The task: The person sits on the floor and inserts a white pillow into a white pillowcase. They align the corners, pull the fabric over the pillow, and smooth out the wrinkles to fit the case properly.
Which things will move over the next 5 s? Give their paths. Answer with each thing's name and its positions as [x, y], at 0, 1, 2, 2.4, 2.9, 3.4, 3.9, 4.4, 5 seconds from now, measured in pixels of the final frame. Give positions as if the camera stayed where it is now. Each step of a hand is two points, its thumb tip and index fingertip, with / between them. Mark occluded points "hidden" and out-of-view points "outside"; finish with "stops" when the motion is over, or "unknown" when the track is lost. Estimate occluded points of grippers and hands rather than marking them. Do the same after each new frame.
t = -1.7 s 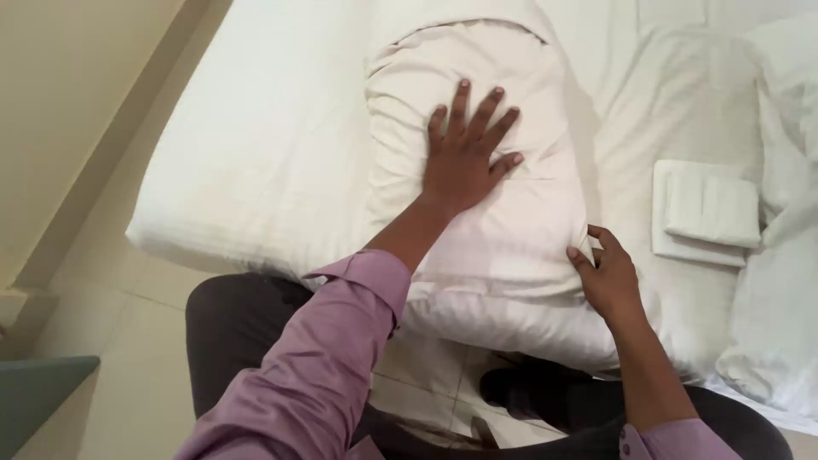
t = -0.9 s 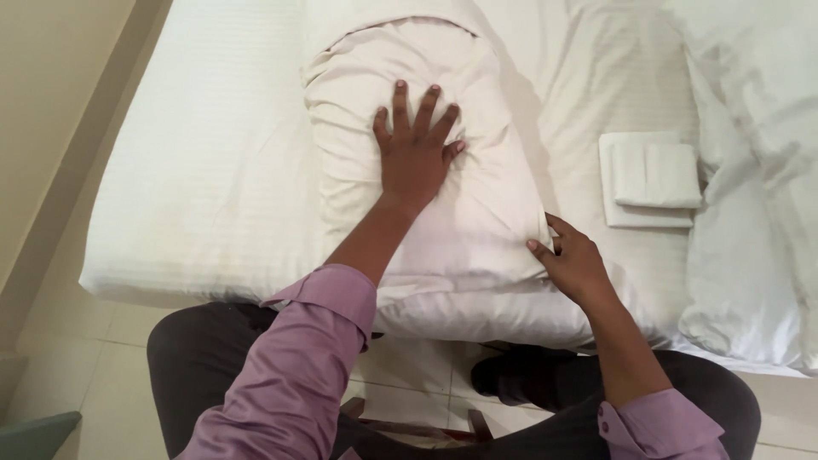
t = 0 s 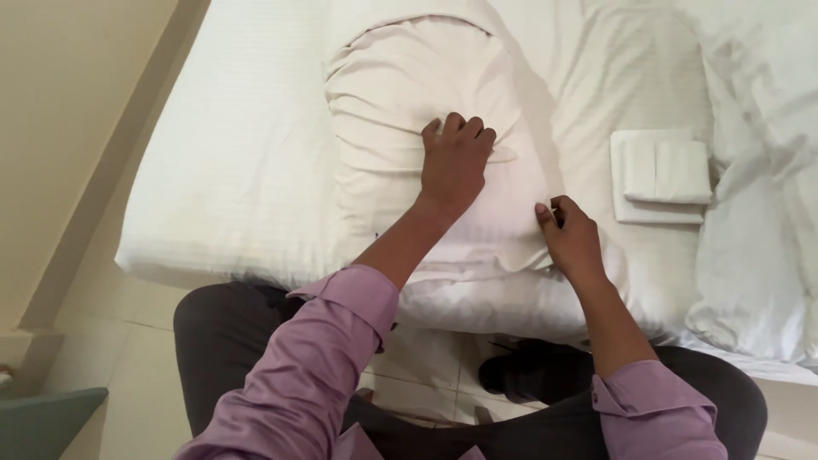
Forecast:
white pillowcase: [435, 153] [445, 161] [448, 164] [444, 168] stops
white striped pillow: [428, 115] [438, 123] stops
left hand: [477, 151]/[487, 146] [403, 189]/[397, 176] [393, 192]/[391, 185] [348, 212]/[342, 196] [344, 213]/[342, 219] [333, 230]/[335, 228] [350, 189]/[343, 194] [339, 193]/[337, 201] [486, 219]/[534, 182]
right hand: [538, 206]/[551, 206] [540, 205]/[548, 192] [535, 205]/[546, 184] [551, 198]/[557, 203] [553, 202]/[559, 205] [554, 192]/[557, 186] [555, 194]/[554, 206] stops

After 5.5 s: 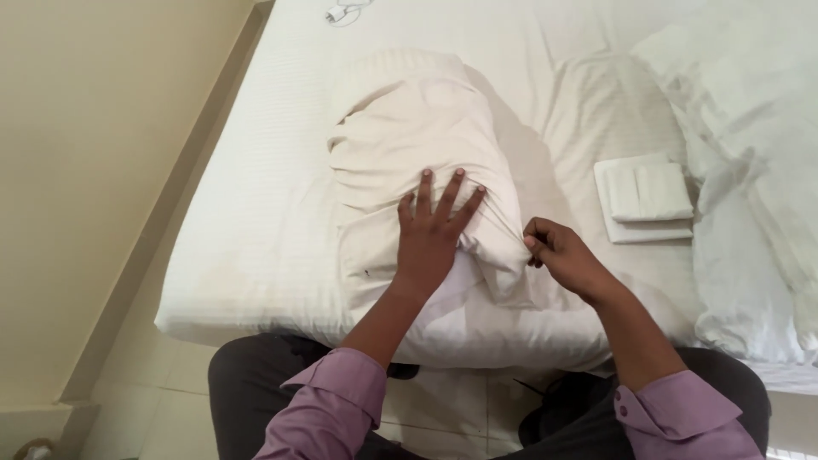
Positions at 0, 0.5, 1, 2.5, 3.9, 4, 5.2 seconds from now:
left hand: [446, 220]/[481, 185] [338, 212]/[337, 207] [350, 227]/[341, 230] [356, 232]/[339, 246] [349, 246]/[346, 256] [349, 247]/[348, 257] [341, 244]/[338, 251]
right hand: [522, 239]/[524, 249] [542, 222]/[544, 225] [495, 220]/[496, 199] [486, 202]/[489, 196] [499, 200]/[500, 198] stops

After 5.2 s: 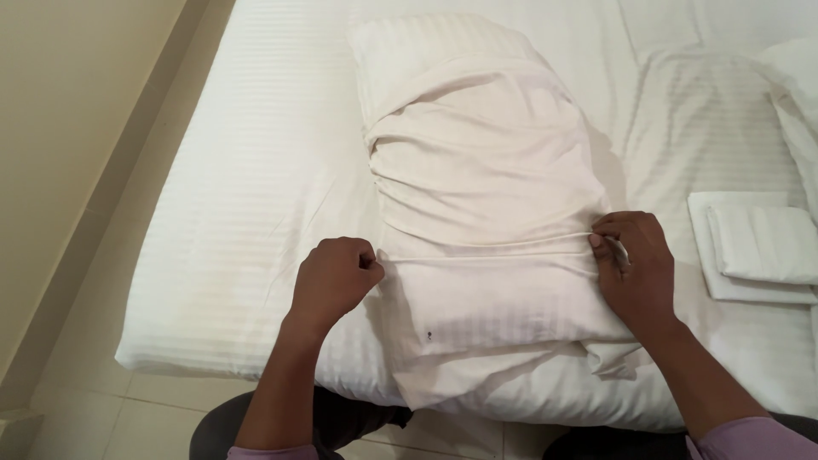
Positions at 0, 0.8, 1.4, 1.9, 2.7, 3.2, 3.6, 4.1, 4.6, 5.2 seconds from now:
white pillowcase: [489, 224] [495, 218] [486, 226] [490, 231] [489, 232] [481, 236] [469, 236] [472, 230] stops
white striped pillow: [482, 172] [484, 163] [467, 170] [472, 175] [479, 180] [471, 184] [465, 189] [466, 181] stops
left hand: [373, 270]/[367, 278] [392, 226]/[386, 238] [398, 224]/[387, 236] [394, 221]/[386, 232] [403, 248]/[392, 261] [420, 243]/[413, 223] [457, 280]/[455, 256] [450, 270]/[447, 255] [454, 272]/[446, 248] [452, 270]/[445, 247]
right hand: [593, 234]/[598, 233] [413, 371]/[396, 341] [402, 378]/[391, 369] [413, 411]/[406, 409] [583, 278]/[588, 256] [602, 289]/[599, 282] [554, 308]/[548, 299] [593, 258]/[604, 240] [599, 271]/[612, 293] [595, 311]/[604, 307]

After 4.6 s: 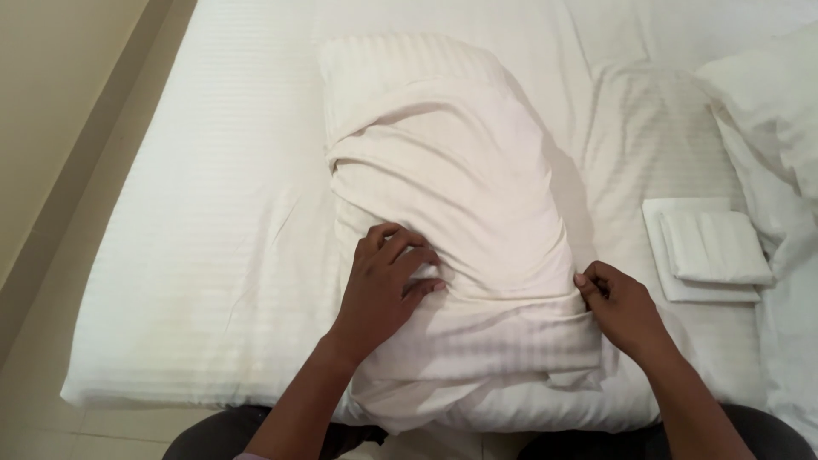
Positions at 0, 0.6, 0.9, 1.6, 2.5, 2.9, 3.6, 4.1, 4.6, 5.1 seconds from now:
white pillowcase: [458, 243] [458, 242] [454, 241] [455, 240] [459, 252] [467, 252] [459, 256] [463, 261] stops
left hand: [442, 286]/[433, 263] [440, 284]/[432, 262] [440, 279]/[432, 262] [452, 278]/[453, 236] [367, 238]/[335, 236] [351, 279]/[343, 288] [357, 258]/[354, 255] [409, 258]/[410, 226] [410, 261]/[419, 260] [413, 287]/[417, 286]
right hand: [575, 276]/[587, 296] [574, 315]/[582, 310] [585, 339]/[577, 314] [582, 372]/[604, 375] [603, 326]/[601, 323] [597, 266]/[590, 254] [508, 290]/[510, 273] [518, 294]/[518, 292] [517, 305]/[516, 302] [540, 274]/[533, 255]

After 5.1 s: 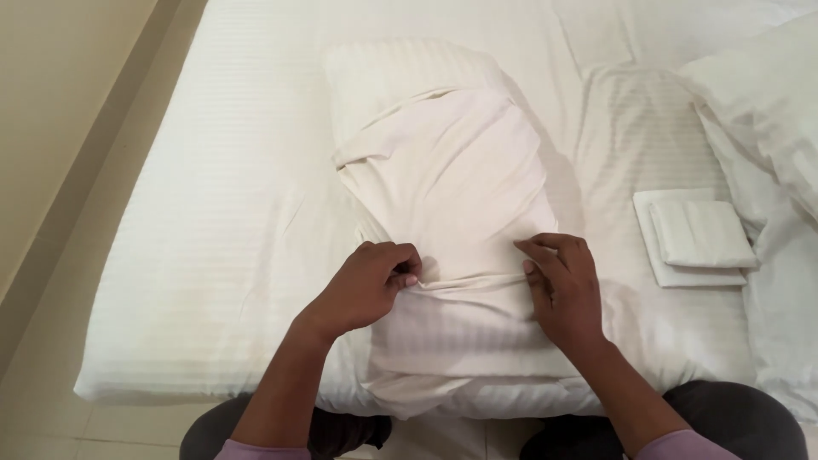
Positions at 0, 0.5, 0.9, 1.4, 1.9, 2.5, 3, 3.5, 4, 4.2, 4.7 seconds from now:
left hand: [407, 278]/[410, 278] [424, 272]/[422, 262] [425, 254]/[428, 232] [419, 253]/[419, 240] [410, 249]/[409, 245] [405, 256]/[407, 250] [399, 251]/[405, 250] [405, 268]/[416, 265] [421, 254]/[423, 248] [426, 248]/[423, 228] [409, 236]/[411, 219]
right hand: [527, 262]/[519, 243] [530, 256]/[528, 237] [544, 242]/[547, 242] [526, 252]/[527, 243] [546, 249]/[537, 240] [547, 256]/[545, 252] [539, 252]/[538, 240] [550, 243]/[542, 230] [544, 246]/[538, 237] [552, 242]/[547, 233] [552, 261]/[552, 256]

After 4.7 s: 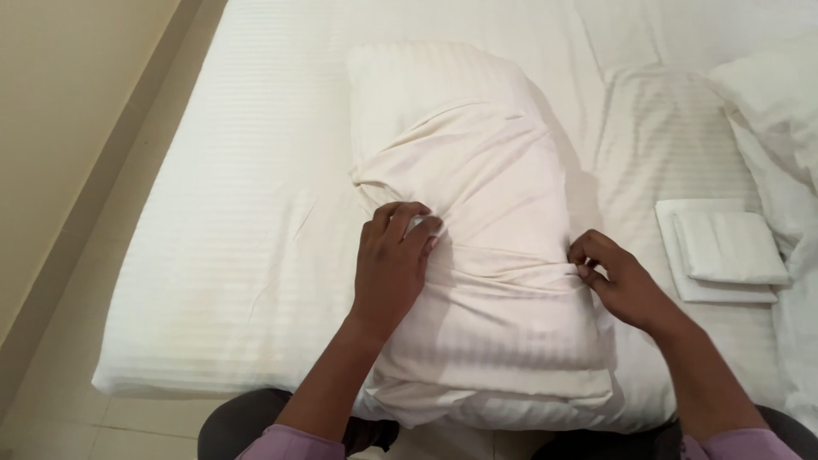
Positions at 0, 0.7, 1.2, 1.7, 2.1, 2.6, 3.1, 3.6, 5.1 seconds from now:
white pillowcase: [483, 258] [478, 258] [477, 262] [481, 266] [483, 272] [482, 264] [484, 268] [482, 267] [496, 295]
left hand: [432, 239]/[435, 223] [430, 238]/[436, 237] [431, 246]/[437, 252] [436, 245]/[434, 222] [437, 241]/[432, 217] [436, 242]/[438, 225] [434, 236]/[435, 229] [434, 241]/[436, 217] [423, 236]/[419, 227]
right hand: [577, 271]/[577, 265] [554, 256]/[549, 218] [563, 244]/[559, 234] [587, 241]/[582, 236] [568, 233]/[570, 216] [546, 223]/[540, 212] [578, 224]/[565, 211] [530, 196]/[531, 166] [582, 217]/[609, 179]

